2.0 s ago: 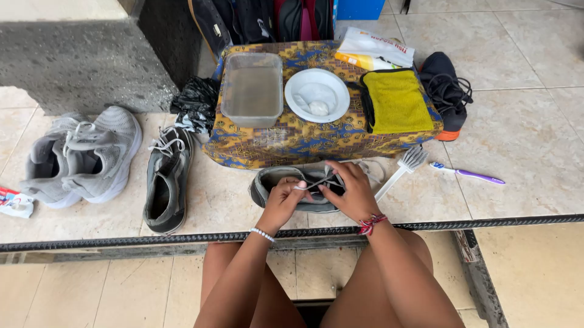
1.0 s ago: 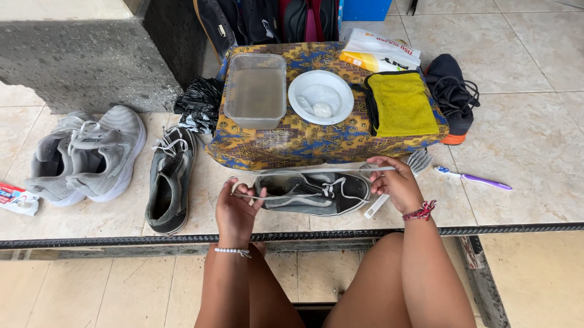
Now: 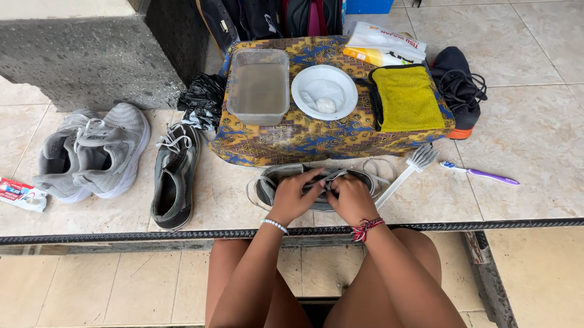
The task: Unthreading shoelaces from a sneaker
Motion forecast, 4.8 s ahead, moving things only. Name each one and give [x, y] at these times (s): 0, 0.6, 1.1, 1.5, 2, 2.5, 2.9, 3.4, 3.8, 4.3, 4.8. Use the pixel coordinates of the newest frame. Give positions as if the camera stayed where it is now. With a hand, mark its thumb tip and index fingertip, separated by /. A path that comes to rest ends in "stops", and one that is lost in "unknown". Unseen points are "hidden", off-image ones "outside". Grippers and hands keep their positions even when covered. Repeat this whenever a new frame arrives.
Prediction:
left hand: [322, 185]/[324, 170] [321, 200]/[321, 166] [322, 200]/[319, 166] [322, 195]/[318, 168] [325, 198]/[317, 167] [323, 194]/[318, 167] [310, 184]/[319, 175] [262, 173]/[291, 166] [309, 175]/[304, 176] [326, 185]/[318, 183] [325, 182]/[319, 184]
right hand: [328, 195]/[333, 191] [331, 195]/[332, 190] [333, 190]/[328, 189] [326, 195]/[330, 192] [330, 195]/[339, 195] [331, 186]/[343, 191] [350, 166]/[341, 177] [336, 174]/[333, 177] [360, 161]/[344, 171] [331, 185]/[332, 186] [344, 185]/[343, 195]

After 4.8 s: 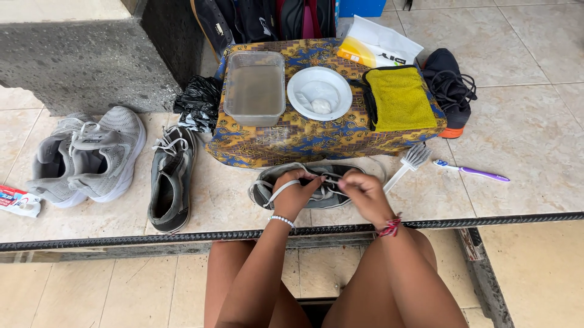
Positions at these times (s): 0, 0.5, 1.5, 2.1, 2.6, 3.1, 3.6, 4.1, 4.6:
right hand: [340, 184]/[340, 193] [332, 190]/[337, 184] [332, 189]/[333, 181] [364, 186]/[364, 192] [326, 195]/[337, 199] [335, 180]/[339, 184] [325, 168]/[326, 176] [327, 182]/[330, 181] [330, 182]/[331, 185]

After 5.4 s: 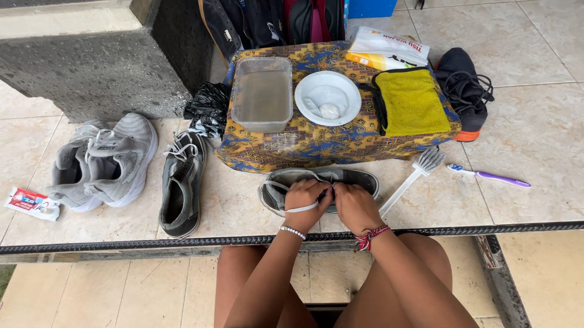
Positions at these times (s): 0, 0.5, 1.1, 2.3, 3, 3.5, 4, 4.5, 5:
light grey shoelace: [328, 183] [330, 183] [331, 186] [336, 188] [332, 186] [338, 191] [335, 188] [329, 192] [336, 191]
left hand: [328, 188]/[329, 187] [330, 188]/[333, 184] [331, 192]/[330, 186] [331, 190]/[331, 189] [329, 188]/[328, 188] [329, 188]/[328, 188] [325, 184]/[326, 185] [319, 193]/[324, 195] [319, 197]/[324, 200]
right hand: [339, 194]/[338, 193] [336, 188]/[336, 190] [340, 195]/[337, 194] [338, 179]/[334, 174] [338, 187]/[331, 180] [352, 201]/[351, 207] [360, 175]/[354, 174] [335, 195]/[330, 190] [342, 184]/[339, 182]

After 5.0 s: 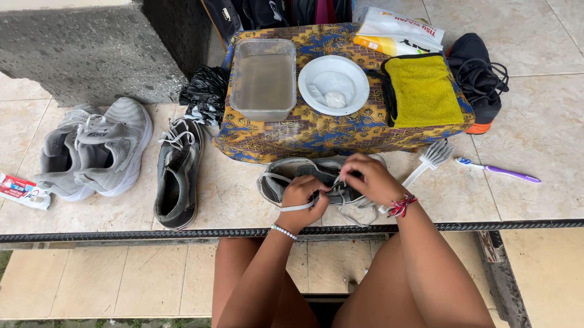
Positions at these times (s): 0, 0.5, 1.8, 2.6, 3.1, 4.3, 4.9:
left hand: [322, 191]/[328, 194] [322, 194]/[327, 196] [324, 193]/[330, 193] [321, 196]/[328, 194] [319, 199]/[328, 192] [328, 179]/[329, 176] [336, 191]/[322, 203]
right hand: [346, 178]/[343, 176] [344, 178]/[342, 168] [344, 185]/[350, 191] [347, 187]/[340, 178] [351, 171]/[348, 165] [341, 185]/[340, 184] [347, 182]/[337, 183]

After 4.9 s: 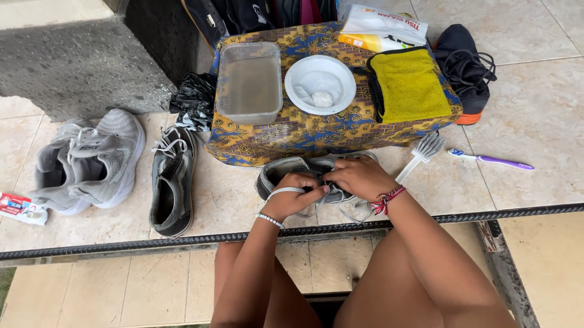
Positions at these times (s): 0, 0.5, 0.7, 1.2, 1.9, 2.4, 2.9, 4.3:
light grey shoelace: [331, 188] [338, 171] [337, 171] [334, 178] [343, 171] [338, 173] [336, 178] [337, 172]
right hand: [338, 179]/[329, 181] [382, 134]/[377, 129] [373, 151]/[371, 143] [344, 178]/[345, 175] [392, 146]/[390, 141] [355, 161]/[350, 159] [345, 168]/[344, 165] [347, 162]/[352, 163]

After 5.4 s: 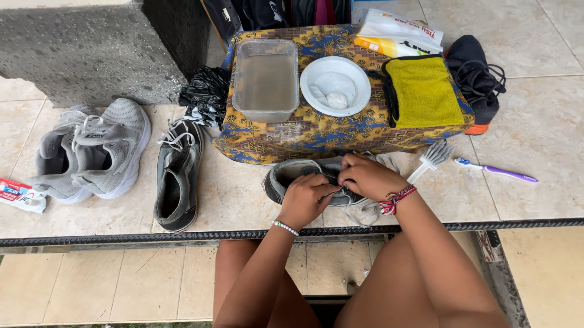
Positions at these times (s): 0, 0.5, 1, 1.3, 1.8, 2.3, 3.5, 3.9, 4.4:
light grey shoelace: [348, 190] [346, 190] [346, 184] [347, 184] [357, 175] [347, 180] [347, 180] [354, 172] [347, 173]
right hand: [346, 184]/[346, 184] [346, 184]/[347, 183] [353, 174]/[352, 176] [354, 187]/[357, 184] [390, 147]/[386, 165] [347, 193]/[358, 191] [348, 187]/[354, 185] [407, 143]/[408, 146] [344, 189]/[354, 188]

